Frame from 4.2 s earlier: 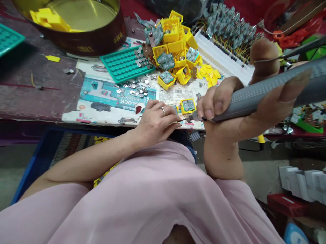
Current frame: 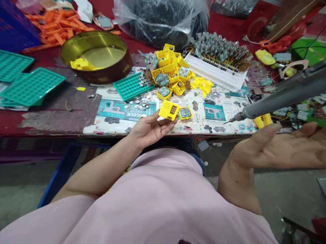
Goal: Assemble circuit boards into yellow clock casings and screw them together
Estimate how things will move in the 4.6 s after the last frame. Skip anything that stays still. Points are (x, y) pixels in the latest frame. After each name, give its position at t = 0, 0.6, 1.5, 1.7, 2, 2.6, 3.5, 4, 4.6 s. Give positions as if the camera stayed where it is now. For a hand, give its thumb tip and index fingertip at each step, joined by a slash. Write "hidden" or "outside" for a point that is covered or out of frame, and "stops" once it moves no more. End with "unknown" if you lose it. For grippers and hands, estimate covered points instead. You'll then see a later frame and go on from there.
yellow clock casing: (169, 110) (170, 114) (170, 119) (171, 120) (171, 122) (164, 127) (147, 111) (155, 108) (158, 113)
small yellow battery cover: hidden hidden hidden hidden hidden hidden hidden (204, 91) (171, 114)
left hand: (162, 113)/(171, 109) (163, 114)/(172, 107) (170, 130)/(170, 109) (171, 129)/(169, 112) (168, 132)/(170, 125) (165, 138)/(168, 125) (149, 115)/(153, 102) (158, 110)/(162, 102) (162, 113)/(168, 108)
right hand: (243, 122)/(257, 101) (173, 124)/(177, 104) (174, 118)/(174, 106) (172, 120)/(173, 108) (178, 114)/(173, 107) (168, 119)/(165, 117) (207, 92)/(204, 92) (205, 94)/(204, 95) (174, 118)/(169, 115)

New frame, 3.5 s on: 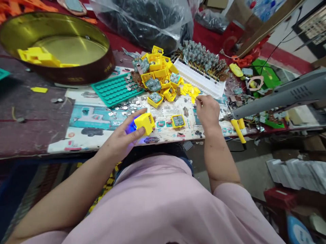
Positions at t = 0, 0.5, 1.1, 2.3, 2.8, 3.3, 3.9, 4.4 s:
grey electric screwdriver: (275, 100) (275, 100) (275, 100) (275, 100) (255, 112) (246, 130) (222, 98) (211, 116)
yellow clock casing: (145, 124) (152, 119) (158, 126) (162, 145) (162, 133) (149, 127) stops
small yellow battery cover: hidden (192, 97) (166, 123) (166, 137) (158, 130) (152, 125) hidden hidden
left hand: (146, 128)/(145, 110) (153, 120)/(154, 109) (157, 122)/(162, 116) (166, 133)/(171, 131) (164, 127)/(166, 127) (150, 108)/(152, 108) (162, 126)/(165, 123) (162, 136)/(167, 124)
right hand: (197, 100)/(193, 99) (193, 101)/(192, 101) (171, 128)/(167, 126) (169, 144)/(167, 127) (269, 119)/(263, 97) (238, 143)/(234, 105) (210, 97)/(203, 69) (163, 117)/(164, 77)

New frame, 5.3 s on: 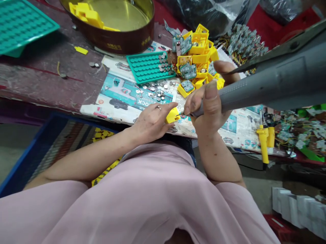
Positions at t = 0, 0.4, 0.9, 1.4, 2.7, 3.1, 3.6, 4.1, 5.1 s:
grey electric screwdriver: hidden (253, 81) (322, 121) (315, 123) stops
yellow clock casing: (173, 115) (172, 115) (176, 112) (179, 119) hidden hidden hidden hidden hidden
yellow clock casing: hidden hidden (78, 10) (78, 10) (87, 12) outside (186, 107) (191, 118) (194, 121)
left hand: (172, 122)/(177, 105) (172, 122)/(177, 102) (173, 115)/(179, 95) (181, 131)/(184, 105) (110, 25)/(100, 12) (115, 2)/(115, 11) (186, 101)/(175, 100) (191, 112)/(181, 109) (193, 123)/(184, 114)
right hand: (210, 85)/(217, 67) (194, 87)/(191, 92) (295, 102)/(291, 102) (217, 141)/(232, 130) (172, 127)/(167, 124) (174, 124)/(169, 122) (188, 123)/(188, 105) (192, 128)/(192, 113) (203, 120)/(197, 113)

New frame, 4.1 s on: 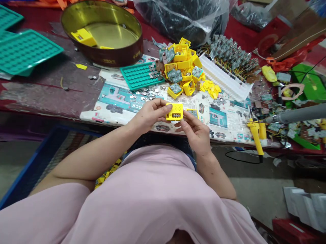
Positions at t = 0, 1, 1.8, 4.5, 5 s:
grey electric screwdriver: (303, 115) (303, 115) (303, 115) (277, 126) (266, 118)
yellow clock casing: (175, 112) (178, 115) (180, 111) (169, 120) (170, 119)
left hand: (177, 109)/(169, 108) (180, 118)/(173, 112) (180, 119)/(171, 109) (170, 130)/(172, 107) (172, 125)/(172, 109)
right hand: (180, 123)/(180, 110) (188, 114)/(185, 110) (179, 122)/(184, 105) outside/(294, 104) unknown

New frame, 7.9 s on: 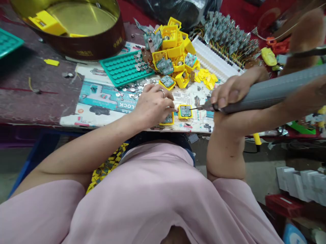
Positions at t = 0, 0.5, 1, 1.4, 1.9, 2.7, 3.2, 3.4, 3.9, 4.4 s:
small circuit board with grey button pad: (168, 118) (167, 118) (167, 119) (167, 120) (166, 119) (165, 118) (164, 119) (164, 121) (152, 109) (154, 107)
left hand: (174, 106)/(171, 109) (164, 118)/(164, 120) (163, 117)/(164, 118) (161, 119)/(158, 117) (164, 119)/(160, 123) (161, 121)/(161, 115) (160, 123)/(158, 113) (162, 124)/(161, 116) (155, 114)/(157, 92) (156, 111)/(157, 94)

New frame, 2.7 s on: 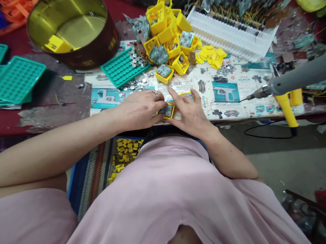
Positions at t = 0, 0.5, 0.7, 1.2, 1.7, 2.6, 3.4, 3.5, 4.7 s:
small circuit board with grey button pad: (167, 110) (166, 111) (165, 113) (150, 102) (151, 100) (150, 105) (161, 101) stops
left hand: (162, 113)/(163, 108) (162, 116)/(159, 106) (164, 116)/(162, 109) (153, 107)/(152, 84) (153, 104)/(152, 86) (152, 112)/(149, 89) (157, 104)/(162, 79) (157, 104)/(162, 79) (159, 102)/(161, 99)
right hand: (167, 117)/(167, 89) (168, 115)/(166, 89) (167, 116)/(166, 89) (164, 119)/(166, 89) (165, 119)/(164, 93) (166, 119)/(163, 97) (165, 102)/(163, 98) (165, 102)/(163, 97) (168, 103)/(168, 100)

